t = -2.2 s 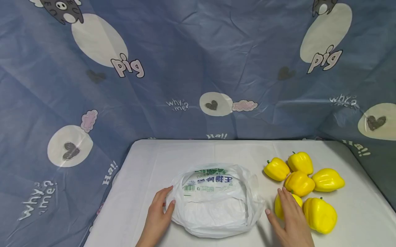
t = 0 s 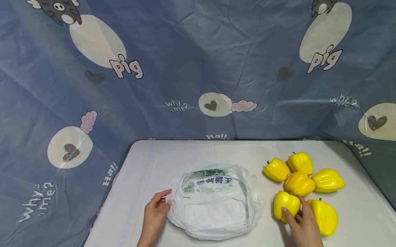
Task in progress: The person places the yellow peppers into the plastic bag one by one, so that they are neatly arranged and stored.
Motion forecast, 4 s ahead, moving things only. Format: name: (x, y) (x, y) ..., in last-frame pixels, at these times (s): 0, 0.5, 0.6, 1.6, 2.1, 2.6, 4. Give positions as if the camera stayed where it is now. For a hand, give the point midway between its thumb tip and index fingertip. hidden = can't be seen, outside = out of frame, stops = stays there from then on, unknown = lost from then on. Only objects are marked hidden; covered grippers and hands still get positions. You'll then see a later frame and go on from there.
yellow bell pepper: (286, 206) (284, 206) (283, 206) (279, 200) (274, 198) (271, 196) (250, 191)
right hand: (287, 199) (284, 198) (283, 197) (278, 192) (272, 189) (268, 187) (247, 183)

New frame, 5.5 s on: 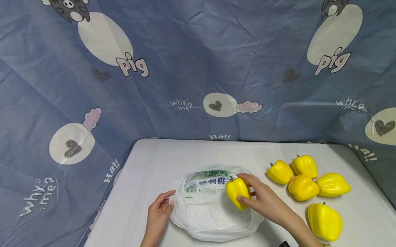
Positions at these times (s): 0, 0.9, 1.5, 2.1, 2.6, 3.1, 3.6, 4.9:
yellow bell pepper: (238, 193) (228, 190) (223, 190) (218, 189) (215, 188) (209, 186) (205, 186) (200, 185)
right hand: (232, 186) (221, 183) (216, 184) (211, 183) (209, 183) (203, 182) (199, 181) (196, 179)

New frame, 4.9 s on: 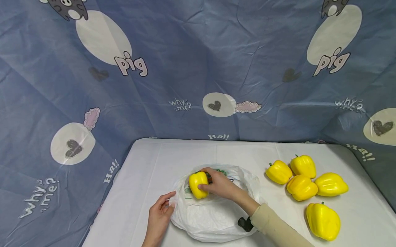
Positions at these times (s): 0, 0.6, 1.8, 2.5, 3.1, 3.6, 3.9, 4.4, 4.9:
right hand: (195, 179) (196, 178) (206, 181) (219, 189) (233, 197) (242, 202) (249, 203) (258, 202) (275, 202)

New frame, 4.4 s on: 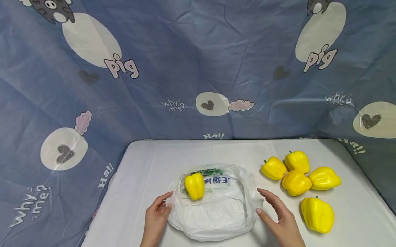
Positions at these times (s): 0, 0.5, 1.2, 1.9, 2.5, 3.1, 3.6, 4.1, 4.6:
yellow bell pepper: (317, 215) (317, 215) (317, 215) (317, 215) (315, 214) (310, 212) (309, 212) (305, 210) (301, 208)
right hand: (254, 199) (269, 199) (300, 199) (319, 203) (319, 206) (313, 206) (312, 204) (308, 200) (304, 198)

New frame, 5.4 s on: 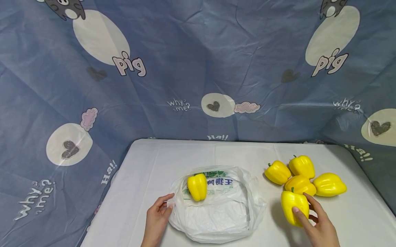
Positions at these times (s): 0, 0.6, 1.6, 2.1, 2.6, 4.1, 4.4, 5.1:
yellow bell pepper: (295, 208) (288, 204) (270, 193) (263, 190) (254, 189) (231, 191) (229, 190) (224, 188)
right hand: (295, 199) (288, 193) (267, 185) (260, 183) (250, 182) (226, 184) (223, 183) (218, 180)

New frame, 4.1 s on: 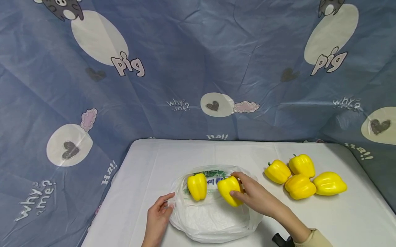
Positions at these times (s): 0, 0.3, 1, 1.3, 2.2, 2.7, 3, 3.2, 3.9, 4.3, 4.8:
yellow bell pepper: (231, 191) (228, 190) (224, 187) (222, 186) (218, 183) stops
right hand: (225, 183) (222, 182) (218, 180) (217, 179) (215, 178) (214, 178) (215, 178) (215, 177) (219, 175) (222, 175) (227, 177)

